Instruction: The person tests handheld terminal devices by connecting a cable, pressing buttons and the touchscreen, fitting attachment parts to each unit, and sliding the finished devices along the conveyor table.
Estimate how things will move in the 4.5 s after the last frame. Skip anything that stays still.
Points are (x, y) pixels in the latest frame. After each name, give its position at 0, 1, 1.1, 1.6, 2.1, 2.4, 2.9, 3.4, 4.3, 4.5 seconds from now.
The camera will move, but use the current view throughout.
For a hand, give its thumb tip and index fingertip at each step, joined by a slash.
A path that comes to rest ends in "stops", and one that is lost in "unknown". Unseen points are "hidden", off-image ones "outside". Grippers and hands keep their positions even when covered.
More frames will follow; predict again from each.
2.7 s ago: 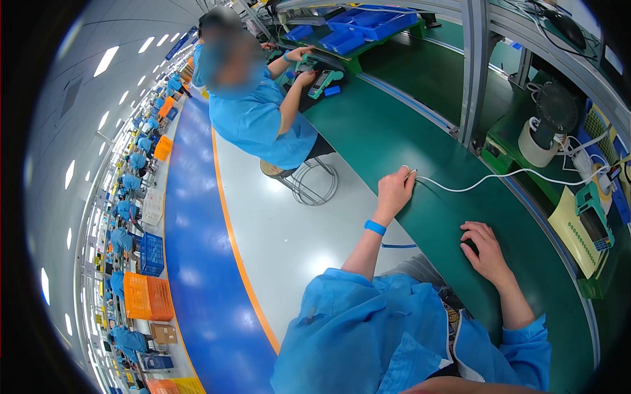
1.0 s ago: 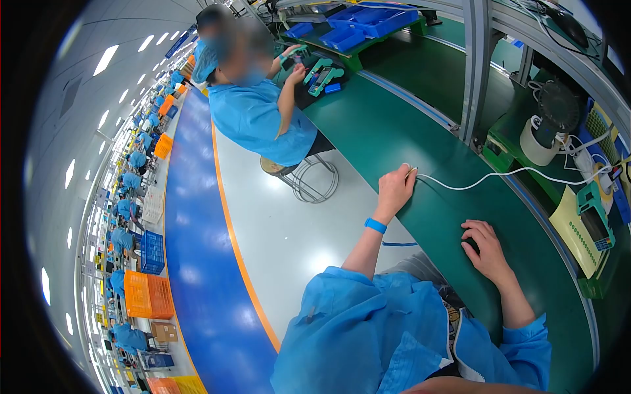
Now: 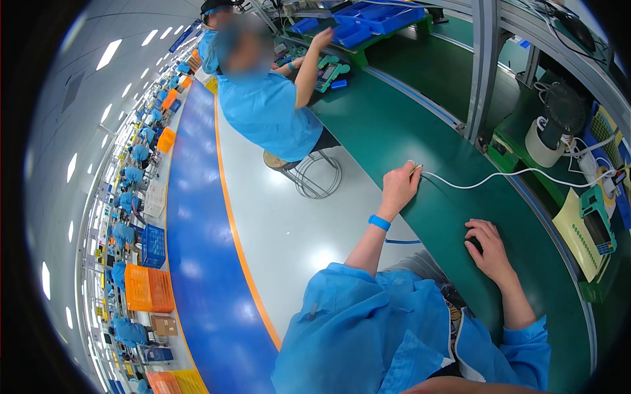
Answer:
white cable: (499, 173) (498, 173) (498, 174) (500, 176) (501, 176) (501, 193) (476, 216) (466, 210) (473, 188) (495, 191)
green handheld terminal: (331, 76) (331, 76) (331, 76) (331, 76) (331, 76) (331, 76) (388, 135) (392, 130) (475, 221) (522, 274)
green handheld terminal: hidden (388, 113) (388, 113) (388, 113) (388, 113) (388, 113) (388, 113) (388, 113) (459, 190) (498, 242)
green handheld terminal: hidden (353, 100) (353, 100) (353, 100) (353, 100) (353, 100) (353, 100) (353, 100) (425, 173) (471, 227)
black mat: hidden (354, 131) (354, 131) (354, 131) (354, 131) (354, 131) (354, 131) (354, 131) (422, 205) (468, 247)
left hand: (420, 167)/(413, 173) (421, 168)/(413, 172) (421, 168)/(414, 172) (421, 170)/(416, 172) (416, 164)/(413, 167) (384, 175)/(393, 178) (369, 211)/(375, 222) (376, 211)/(383, 221) (320, 187)/(330, 188) (368, 181)/(377, 183)
right hand: (469, 245)/(471, 238) (469, 245)/(471, 238) (469, 244)/(471, 238) (469, 244)/(471, 238) (468, 237)/(470, 232) (438, 215)/(434, 200) (401, 152)/(397, 153) (391, 133)/(394, 134) (476, 240)/(479, 234) (507, 291)/(510, 284)

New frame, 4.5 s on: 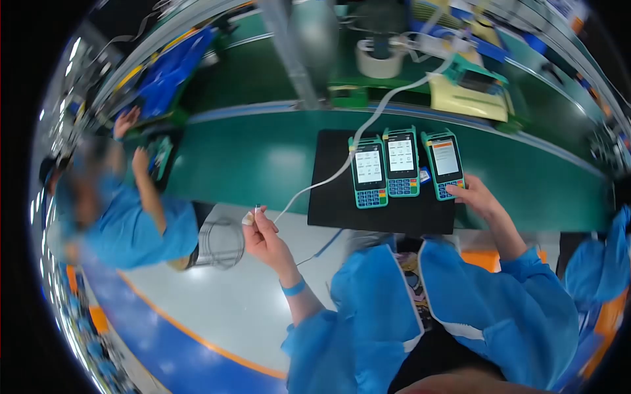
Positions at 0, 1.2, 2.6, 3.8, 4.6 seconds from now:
white cable: (363, 128) (390, 89) (392, 95) (391, 91) (400, 100)
green handheld terminal: (445, 164) (465, 162) (471, 165) (472, 167) (479, 168)
green handheld terminal: (400, 162) (434, 155) stops
green handheld terminal: (369, 171) (389, 166) stops
black mat: (381, 187) (405, 191) stops
left hand: (255, 213)/(264, 208) (375, 159)/(376, 157) (446, 176)/(441, 186) (449, 177)/(441, 184) (467, 173)/(455, 177)
right hand: (444, 187)/(441, 179) (450, 189)/(467, 157) (447, 192)/(469, 160) (453, 101)/(456, 97) (457, 138)/(459, 125)

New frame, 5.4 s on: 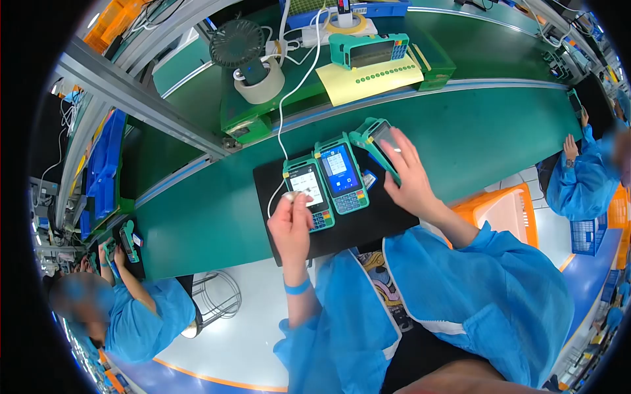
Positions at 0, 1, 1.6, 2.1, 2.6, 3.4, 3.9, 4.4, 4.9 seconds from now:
white cable: (280, 123) (278, 137) (282, 116) (275, 123) (273, 124) (273, 121) (269, 136) (273, 142) (274, 137)
green handheld terminal: (340, 174) (350, 179) (352, 179) (356, 177) (361, 182) (347, 170) (349, 184) stops
left hand: (302, 195)/(311, 198) (335, 190)/(338, 201) (336, 193)/(337, 202) (349, 185)/(343, 193) (361, 179)/(352, 190) (299, 199)/(310, 203) (281, 216)/(290, 211) (297, 217)/(304, 226) (301, 216)/(305, 227)
right hand: (384, 180)/(381, 144) (348, 223)/(356, 167) (362, 84)/(360, 74) (341, 128)/(341, 124) (331, 149)/(330, 141) (352, 201)/(350, 157) (310, 231)/(300, 184) (318, 240)/(311, 187) (320, 240)/(311, 189)

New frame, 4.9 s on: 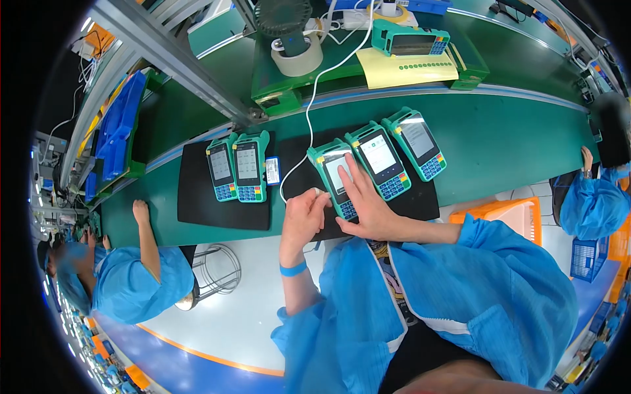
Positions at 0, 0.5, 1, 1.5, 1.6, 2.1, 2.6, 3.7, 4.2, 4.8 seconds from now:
white cable: (308, 110) (318, 83) (316, 81) (317, 103) (316, 103) (316, 102) (318, 102) (250, 114) (272, 84) (302, 88)
green handheld terminal: (418, 144) (418, 144) (418, 144) (418, 144) (418, 144) (418, 144) (418, 144) (418, 144) (418, 144) (508, 123)
green handheld terminal: (380, 161) (380, 161) (380, 161) (380, 161) (380, 161) (380, 161) (380, 161) (380, 161) (380, 161) (487, 130)
green handheld terminal: (338, 178) (344, 177) (344, 177) (348, 179) (352, 179) (356, 180) (344, 182) (330, 169) (337, 169) (456, 134)
black mat: (357, 192) (357, 192) (357, 192) (357, 192) (357, 192) (357, 192) (357, 192) (357, 192) (352, 185) (454, 152)
black mat: (224, 187) (224, 187) (224, 187) (224, 187) (224, 187) (224, 187) (224, 187) (224, 187) (227, 185) (250, 188)
green handheld terminal: (249, 167) (249, 167) (249, 167) (249, 167) (249, 167) (249, 167) (249, 167) (249, 167) (255, 165) (277, 168)
green handheld terminal: (222, 169) (222, 169) (222, 169) (222, 169) (222, 169) (222, 169) (222, 169) (222, 169) (226, 167) (245, 172)
blue and white card: (272, 170) (272, 170) (272, 170) (272, 170) (272, 170) (272, 170) (272, 170) (272, 170) (277, 168) (303, 169)
left hand: (325, 194)/(327, 206) (326, 197)/(329, 206) (331, 194)/(332, 203) (344, 187)/(338, 197) (345, 186)/(340, 194) (352, 181)/(345, 192) (334, 197)/(332, 206) (168, 213)/(176, 207) (184, 169)/(190, 175) (197, 178)/(204, 183)
right hand: (340, 221)/(340, 167) (402, 103)/(401, 79) (404, 71)/(406, 67) (334, 152)/(334, 147) (325, 157)/(325, 153) (318, 155)/(318, 150) (341, 169)/(328, 148) (334, 208)/(315, 177) (283, 215)/(284, 204) (406, 170)/(408, 163)

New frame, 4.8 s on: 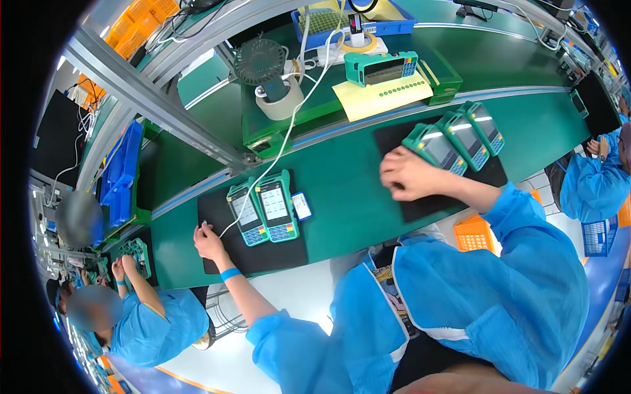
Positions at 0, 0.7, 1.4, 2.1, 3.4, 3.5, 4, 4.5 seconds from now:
white cable: (290, 128) (350, 146) (282, 131) (295, 127) (293, 113) (292, 114) (291, 122) (288, 133)
green handheld terminal: (484, 128) (516, 112) (516, 112) (516, 112) hidden hidden hidden hidden
green handheld terminal: (464, 140) (505, 120) (505, 120) (505, 120) hidden hidden hidden hidden
green handheld terminal: (438, 150) (487, 126) (487, 126) (487, 126) hidden hidden hidden hidden
black mat: (439, 167) (564, 122) stops
black mat: (253, 229) (338, 209) stops
green handheld terminal: (276, 207) (385, 176) (374, 180) (370, 181) (379, 179) (378, 180) (382, 174) (390, 168)
green handheld terminal: (246, 214) (350, 189) (337, 187) stops
blue and white card: (301, 206) hidden hidden (402, 176) (402, 176) (402, 176) (402, 176) hidden
left hand: (202, 223)/(209, 227) (278, 226)/(290, 227) (303, 217)/(308, 216) (362, 193)/(363, 206) (376, 186)/(370, 197) (375, 186)/(368, 198) (388, 178)/(380, 190) (391, 173)/(383, 175)
right hand: (396, 193)/(397, 186) (400, 206)/(390, 160) (377, 213)/(373, 163) (375, 215)/(371, 167) (384, 98)/(384, 89) (383, 97)/(383, 89) (373, 129)/(374, 125) (354, 150)/(353, 145)

